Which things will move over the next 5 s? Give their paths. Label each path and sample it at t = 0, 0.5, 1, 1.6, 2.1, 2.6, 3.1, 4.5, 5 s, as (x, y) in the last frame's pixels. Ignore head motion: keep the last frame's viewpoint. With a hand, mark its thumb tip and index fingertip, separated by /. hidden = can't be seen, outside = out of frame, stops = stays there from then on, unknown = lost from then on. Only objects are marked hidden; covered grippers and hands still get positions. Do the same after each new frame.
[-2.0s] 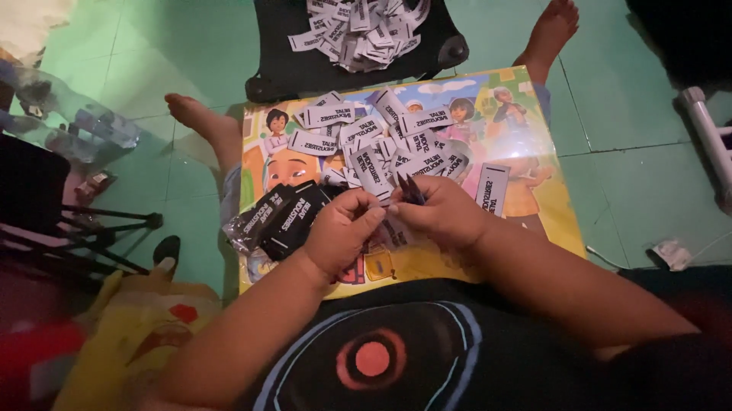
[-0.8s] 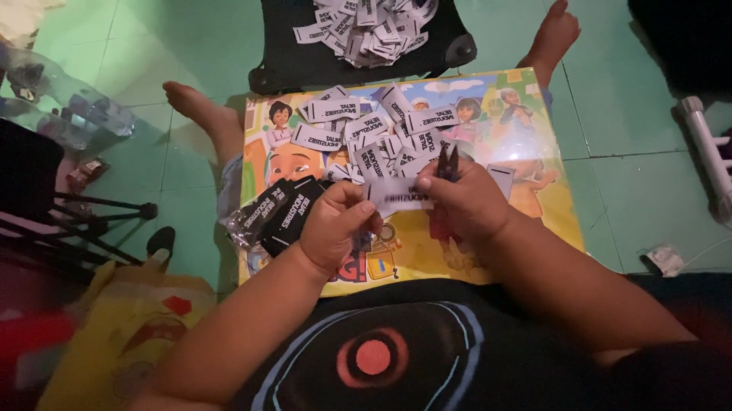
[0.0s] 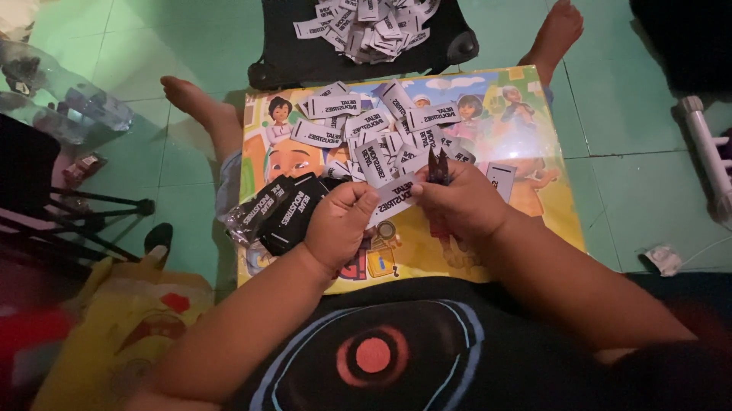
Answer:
black thread snips: (438, 169) (441, 167) (447, 161) (416, 186) (405, 193) (399, 192) (394, 201) (388, 202) (388, 204)
black and white fabric label: (392, 199) (394, 197) (396, 194) (388, 218) (376, 212) (376, 207) (357, 209) (365, 221) (366, 223)
left hand: (376, 193)/(382, 201) (373, 193)/(377, 197) (376, 207)/(375, 197) (392, 221)/(394, 213) (373, 198)/(376, 199) (363, 184)/(370, 190) (366, 199)/(362, 192) (373, 203)/(373, 199) (376, 206)/(377, 201)
right hand: (410, 188)/(413, 187) (409, 191)/(411, 189) (418, 181)/(414, 177) (398, 207)/(396, 204) (418, 194)/(391, 198) (405, 191)/(390, 190) (400, 206)/(390, 202) (392, 206)/(385, 202) (392, 206)/(385, 205)

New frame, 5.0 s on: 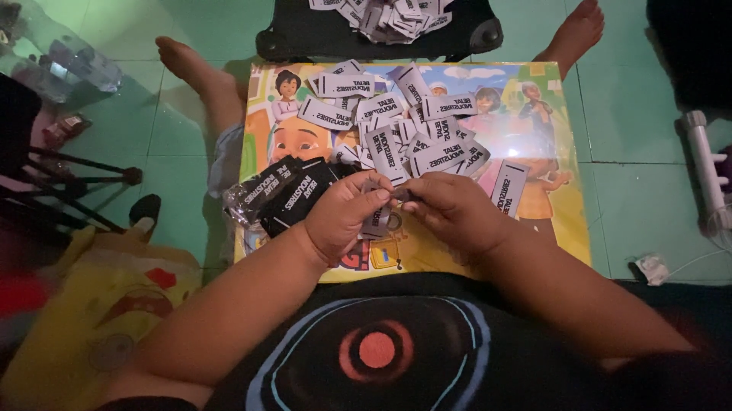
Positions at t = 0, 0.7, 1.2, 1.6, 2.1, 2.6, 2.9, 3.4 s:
black thread snips: (403, 194) (403, 195) (402, 195) (402, 195) (428, 193) hidden hidden hidden
black and white fabric label: (376, 211) (377, 213) (377, 213) (377, 213) (384, 209) (404, 184) (416, 102) (410, 95)
left hand: (389, 194)/(390, 189) (389, 192)/(392, 189) (391, 192)/(394, 189) (390, 192)/(393, 188) (396, 202)/(397, 194) (416, 244)/(404, 221) (351, 195)/(346, 177) (304, 192)/(297, 177)
right hand: (407, 197)/(400, 194) (408, 200)/(400, 194) (408, 201)/(399, 192) (408, 198)/(400, 192) (410, 212)/(414, 192) (434, 164)/(424, 164) (464, 125)/(464, 107) (443, 165)/(434, 156)

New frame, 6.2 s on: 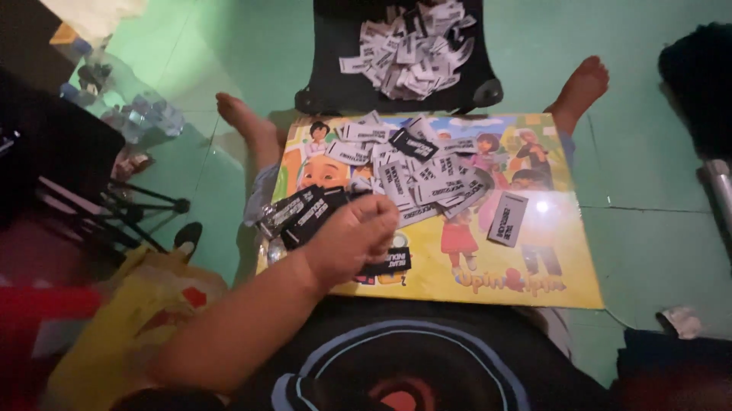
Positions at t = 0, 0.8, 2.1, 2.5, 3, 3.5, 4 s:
black thread snips: hidden (476, 207) (452, 233) (453, 226) (455, 225) (452, 222) (454, 218)
black and white fabric label: (385, 260) (389, 264) (410, 247) (417, 239) (400, 253) (395, 237) (403, 254)
black and white fabric label: hidden (355, 206) (320, 218) stops
left hand: (395, 216)/(392, 219) (381, 278)/(374, 240) (399, 263)/(401, 201) (423, 243)/(418, 236) (418, 238)/(411, 234) (396, 213)/(398, 217) (417, 241)/(410, 231)
right hand: (652, 360)/(707, 370) (434, 233)/(437, 233) (422, 253)/(429, 249) (423, 240)/(423, 242) (423, 240)/(422, 240) (424, 237)/(422, 230) (426, 236)/(424, 236)

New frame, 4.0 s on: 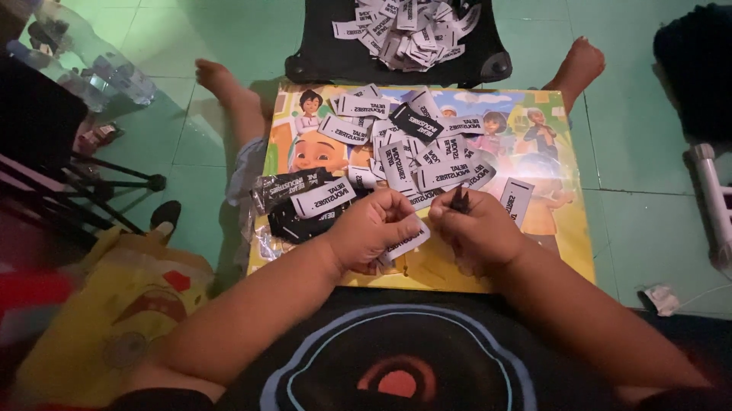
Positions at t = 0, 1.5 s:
black thread snips: (460, 201) (447, 221)
black and white fabric label: (405, 240) (391, 229)
left hand: (420, 226)/(412, 214) (394, 210)/(395, 202)

